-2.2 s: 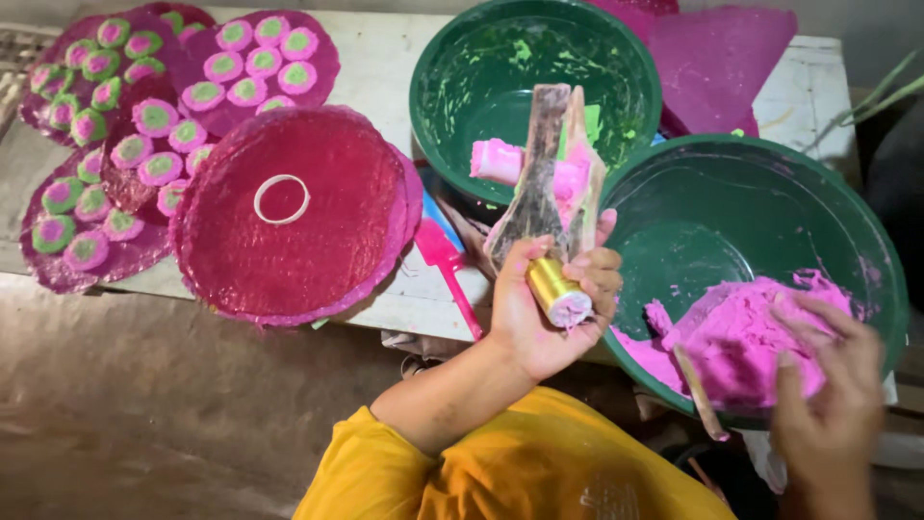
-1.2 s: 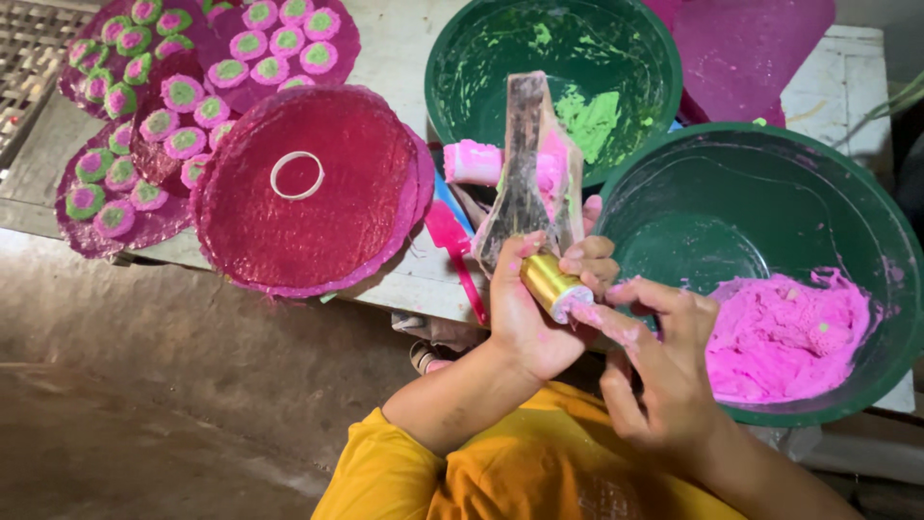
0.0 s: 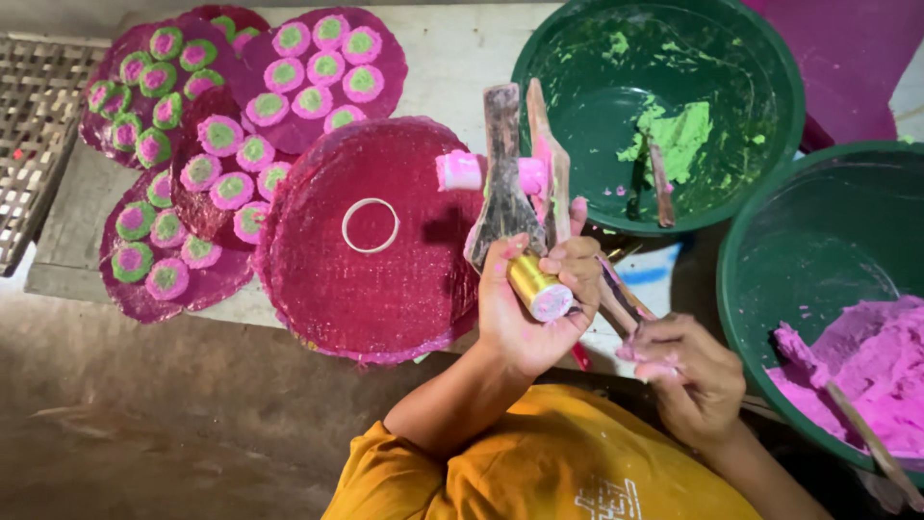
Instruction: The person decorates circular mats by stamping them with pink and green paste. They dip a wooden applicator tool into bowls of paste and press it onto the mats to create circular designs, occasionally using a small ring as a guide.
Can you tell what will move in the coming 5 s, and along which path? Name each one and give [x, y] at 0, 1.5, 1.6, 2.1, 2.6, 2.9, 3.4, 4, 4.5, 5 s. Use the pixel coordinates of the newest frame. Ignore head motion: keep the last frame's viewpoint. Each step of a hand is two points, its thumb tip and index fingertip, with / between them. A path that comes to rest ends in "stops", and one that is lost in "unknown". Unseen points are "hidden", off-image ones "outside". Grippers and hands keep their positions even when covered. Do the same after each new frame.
wooden dough press with brass nozzle: [517, 207] [462, 203] [463, 205] [589, 244] [688, 324] [713, 334] [729, 306] [680, 282] [514, 271] [398, 230]
wooden spatula with pink paste: [871, 441] [871, 441] [871, 441] [814, 375] outside outside outside [821, 357] [559, 326] [432, 245]
left hand: [521, 241]/[572, 211] [478, 249]/[494, 247] [482, 254]/[495, 248] [604, 308]/[613, 295] [731, 351]/[742, 330] [753, 351]/[765, 320] [803, 356]/[822, 312] [676, 300]/[690, 256] [524, 292]/[518, 238] [421, 230]/[405, 198]
right hand: [642, 356]/[633, 351] [719, 412]/[712, 387] [813, 451]/[810, 427] [805, 384]/[809, 379] outside [921, 467]/[911, 438] outside/[898, 455] [857, 381]/[828, 343] [648, 345]/[629, 317] [519, 279]/[495, 235]

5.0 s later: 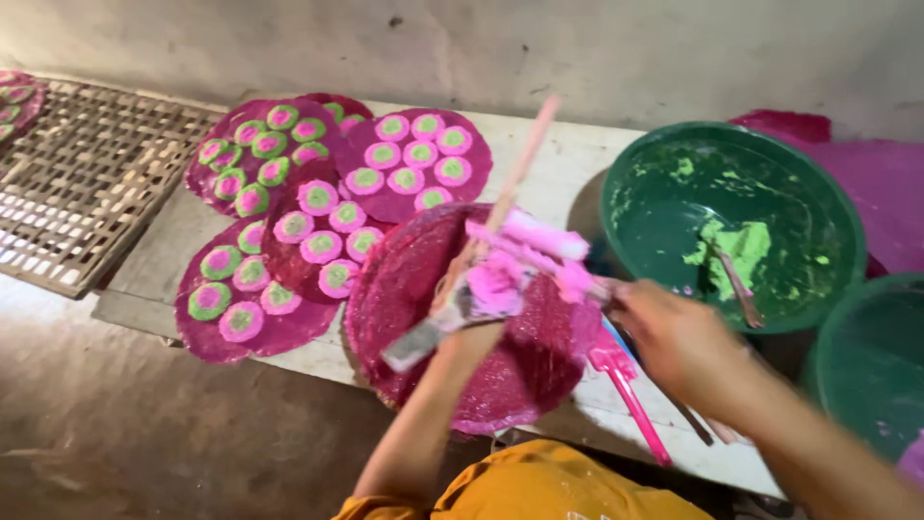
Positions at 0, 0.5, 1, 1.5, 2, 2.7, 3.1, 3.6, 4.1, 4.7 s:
wooden dough press with brass nozzle: [484, 277] [460, 242] [469, 270] [451, 294] [452, 283] [419, 250] [449, 251] [528, 274] [497, 299] [558, 412]
wooden spatula with pink paste: [577, 282] [537, 278] [520, 274] [502, 292] [518, 286] [480, 278] [520, 297] [608, 308] hidden hidden
left hand: [507, 280]/[495, 250] [468, 256]/[438, 209] [475, 277]/[459, 233] [469, 309]/[463, 301] [474, 304]/[464, 273] [417, 247]/[393, 228] [452, 262]/[410, 213] [525, 279]/[519, 210] [525, 347]/[523, 324] [558, 446]/[556, 417]
right hand: [622, 329]/[601, 288] [552, 305]/[547, 280] [536, 287]/[529, 274] [548, 296]/[533, 277] [570, 293]/[558, 284] [499, 304]/[476, 267] [529, 315]/[526, 293] [636, 333]/[614, 319] outside [662, 434]/[654, 383]

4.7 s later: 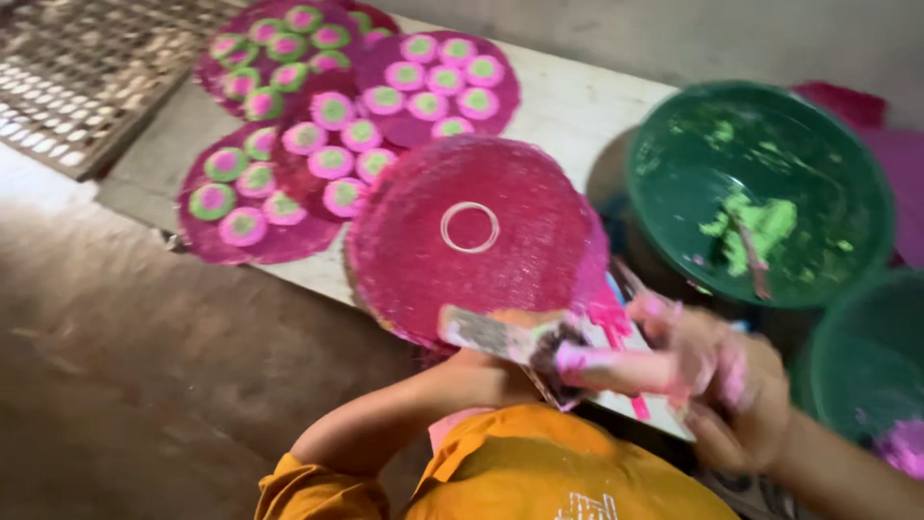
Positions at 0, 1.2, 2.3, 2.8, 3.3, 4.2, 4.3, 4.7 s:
wooden dough press with brass nozzle: [577, 361] [610, 285] [388, 233] [398, 229] [399, 247] [568, 232] [554, 226] [445, 218]
small white guide ring: [469, 227] [439, 252] [351, 247] [351, 247] [351, 247] [391, 221] [383, 201] [389, 209]
left hand: [568, 395]/[570, 368] [421, 241]/[416, 235] [283, 180]/[303, 180] [307, 175]/[325, 178] [308, 184]/[327, 193] [411, 268]/[391, 187] [428, 249]/[402, 160] [433, 233]/[448, 211]
right hand: [680, 400]/[693, 345] [568, 364]/[593, 319] [448, 237]/[463, 293] [447, 240]/[486, 282] [461, 258]/[483, 310] [617, 276]/[532, 291] [590, 270]/[512, 285] [467, 273]/[494, 203]

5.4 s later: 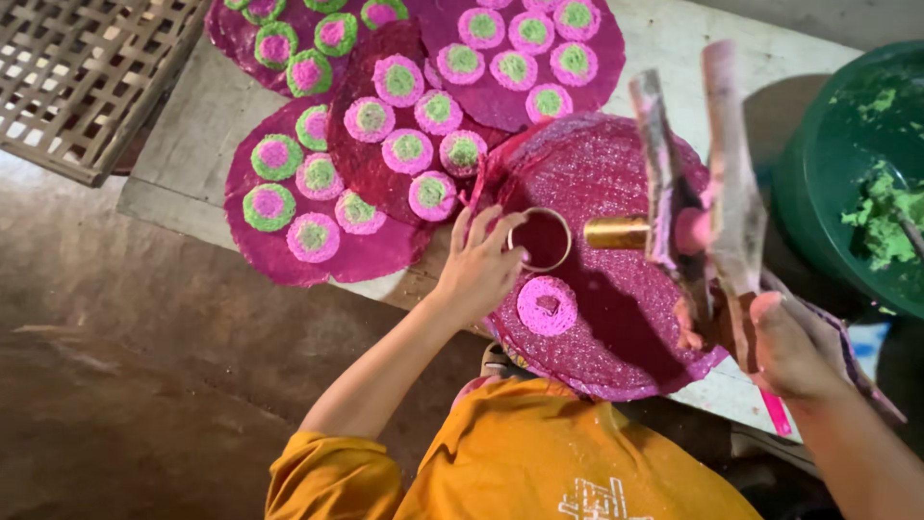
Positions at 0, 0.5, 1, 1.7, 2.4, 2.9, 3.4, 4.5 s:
wooden dough press with brass nozzle: [693, 231] [574, 224] [559, 221] [559, 228] [799, 257] [803, 362] outside outside
small white guide ring: [539, 238] [532, 251] [532, 251] [532, 251] [553, 232] [650, 216] stops
left hand: [520, 268]/[524, 242] [439, 144]/[480, 155] [445, 156]/[472, 168] [452, 151]/[484, 163] [570, 256]/[528, 181] [773, 439]/[824, 369] outside/[827, 510] outside
right hand: [777, 304]/[686, 287] [635, 222]/[650, 287] [609, 223]/[650, 268] [617, 231]/[635, 276] [861, 329]/[753, 319] [880, 447]/[909, 398] outside outside

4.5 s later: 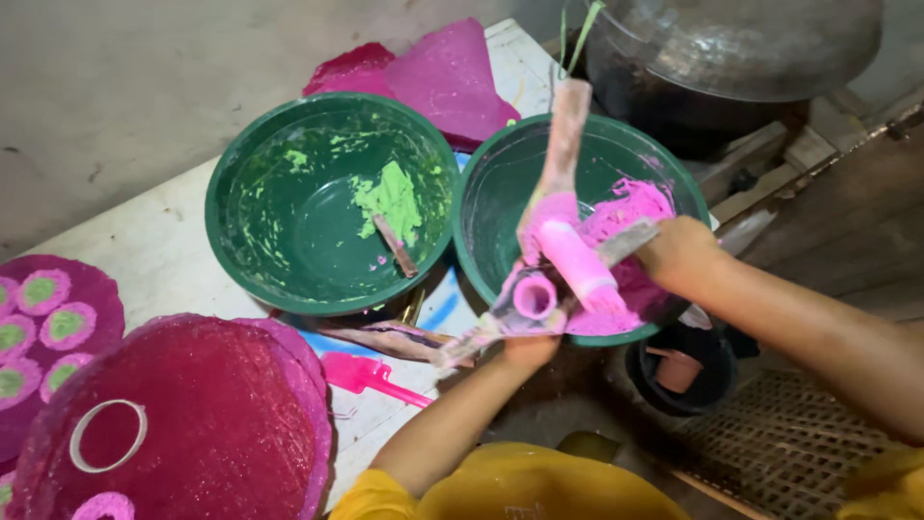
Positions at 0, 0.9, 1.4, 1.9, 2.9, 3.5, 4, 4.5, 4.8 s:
wooden dough press with brass nozzle: [546, 267] [413, 240] [359, 390] [247, 433] [124, 439] [190, 327] [412, 306] [228, 510] outside
wooden spatula with pink paste: hidden [644, 288] [379, 403] [238, 459] [187, 424] [360, 328] [579, 302] hidden hidden
left hand: [575, 287]/[562, 261] [454, 263]/[437, 225] [382, 398]/[361, 349] [285, 432]/[252, 394] [146, 426]/[98, 416] [232, 345]/[170, 327] [415, 367]/[424, 337] [264, 512]/[258, 477] outside
right hand: [643, 253]/[642, 249] [696, 307]/[669, 288] [435, 401]/[398, 388] [297, 453]/[276, 437] [253, 435]/[205, 401] [414, 337]/[401, 317] [476, 256]/[461, 163] [277, 515]/[163, 514] outside/[114, 488]

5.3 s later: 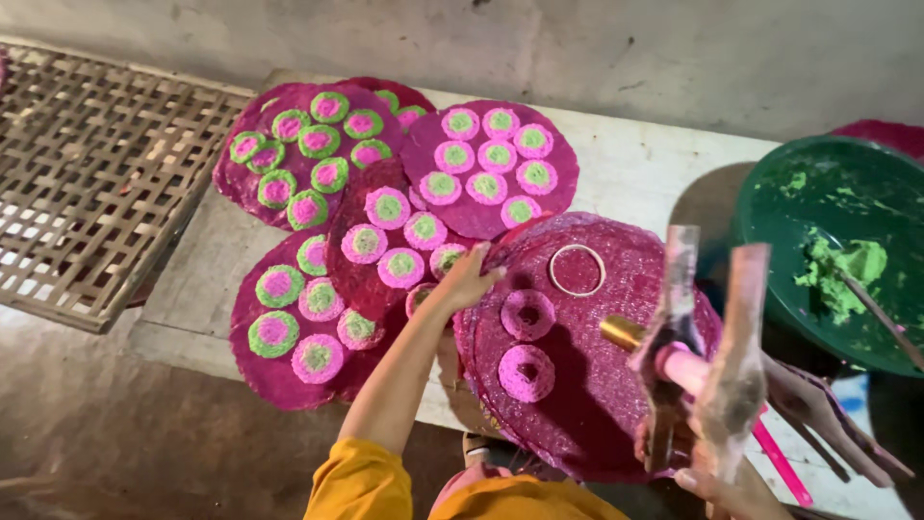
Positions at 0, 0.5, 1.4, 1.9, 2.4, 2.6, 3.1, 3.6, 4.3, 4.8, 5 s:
wooden dough press with brass nozzle: [693, 368] [744, 377] [681, 349] [584, 339] [529, 303] [542, 309] [521, 303] [659, 309] [711, 316] [564, 250] [546, 255]
small white guide ring: [577, 270] [577, 270] [539, 339] [528, 343] [528, 343] [528, 343] [528, 343] [527, 338] [541, 280] stops
left hand: [507, 271]/[494, 245] [488, 330]/[469, 309] [544, 375]/[528, 320] [465, 272]/[495, 251] [420, 245]/[446, 239] [442, 249]/[466, 250] [420, 234]/[452, 242] [526, 338]/[515, 266] [555, 297]/[539, 223] [462, 176]/[492, 193] [450, 187]/[475, 204]
right hand: [683, 472]/[690, 407] [734, 483]/[687, 426] [701, 442]/[659, 389] [662, 353]/[639, 382] [590, 316]/[608, 348] [595, 315]/[628, 378] [575, 323]/[583, 355] [740, 337]/[678, 363] [773, 364]/[690, 361] [627, 259]/[634, 312] [594, 259]/[619, 315]

